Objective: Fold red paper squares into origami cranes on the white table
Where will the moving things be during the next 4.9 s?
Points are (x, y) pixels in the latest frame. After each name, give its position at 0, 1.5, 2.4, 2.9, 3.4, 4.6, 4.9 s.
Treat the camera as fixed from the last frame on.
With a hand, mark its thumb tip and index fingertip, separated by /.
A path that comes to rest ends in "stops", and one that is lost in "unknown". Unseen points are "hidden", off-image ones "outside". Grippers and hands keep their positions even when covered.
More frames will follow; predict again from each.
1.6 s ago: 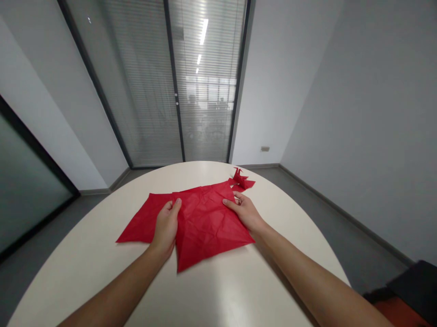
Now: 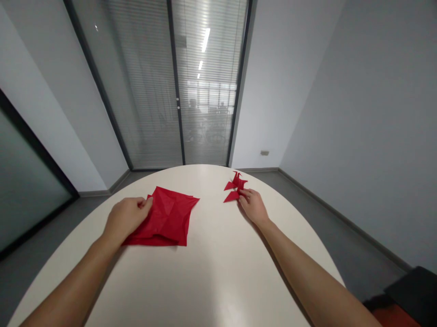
red origami crane paper: (234, 194) (213, 214) (214, 229) (213, 223) (214, 222) (213, 219) (218, 217)
right hand: (241, 196)/(237, 191) (215, 213)/(214, 213) (218, 215)/(219, 202) (218, 217)/(215, 208) (220, 210)/(217, 209) (223, 207)/(219, 210) (224, 206)/(223, 206)

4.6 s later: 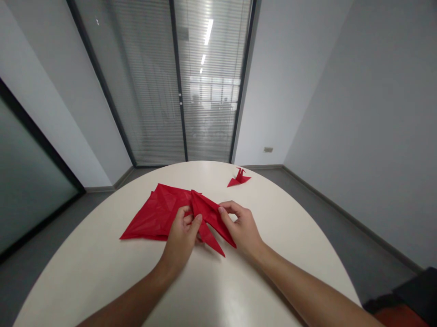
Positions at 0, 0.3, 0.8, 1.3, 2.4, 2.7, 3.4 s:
red origami crane paper: (208, 220) (214, 218) (219, 228) (220, 227) (204, 219) (206, 221) (210, 218)
left hand: (203, 213)/(197, 213) (206, 217)/(201, 213) (210, 221)/(205, 210) (208, 217)/(206, 212) (200, 209)/(194, 210) stops
right hand: (220, 208)/(215, 211) (220, 207)/(220, 206) (210, 219)/(211, 221) (213, 220)/(208, 223) (221, 216)/(215, 209) (221, 222)/(212, 207) (218, 218)/(219, 205)

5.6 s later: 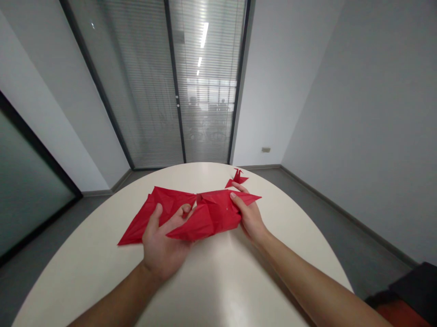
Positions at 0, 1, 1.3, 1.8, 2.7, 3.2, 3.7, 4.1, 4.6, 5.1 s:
red origami crane paper: (214, 213) (205, 216) (201, 219) (200, 214) (205, 223) (188, 196) (162, 216) stops
red origami crane: (238, 179) (238, 179) (238, 179) (238, 179) (238, 179) (237, 180) (234, 180) (231, 182) (211, 214) (211, 228)
left hand: (174, 204)/(189, 208) (184, 204)/(176, 205) (180, 204)/(176, 204) (179, 204)/(174, 204) (193, 211)/(194, 207) (163, 192)/(172, 184) (135, 220)/(145, 214) (166, 197)/(174, 195) (210, 220)/(206, 209) (212, 228)/(209, 225)
right hand: (232, 193)/(234, 182) (234, 190)/(232, 183) (225, 207)/(223, 191) (228, 204)/(222, 188) (225, 212)/(219, 210) (243, 184)/(240, 180) (235, 188)/(232, 181) (234, 182)/(230, 179) (214, 210)/(216, 203) (210, 225)/(211, 202)

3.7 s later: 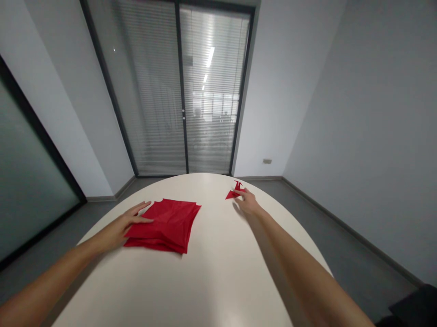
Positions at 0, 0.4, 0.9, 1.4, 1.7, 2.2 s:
red origami crane: (236, 192) (232, 193) (213, 223) (213, 236) (216, 233) (218, 231)
left hand: (143, 226)/(151, 221) (173, 205)/(179, 204) (212, 229)/(208, 219) (214, 237)/(211, 234) (217, 239)/(214, 237) (210, 233)/(211, 237)
right hand: (236, 199)/(234, 192) (235, 193)/(231, 190) (216, 219)/(218, 213) (213, 233)/(213, 212) (212, 237)/(209, 220) (215, 230)/(217, 224)

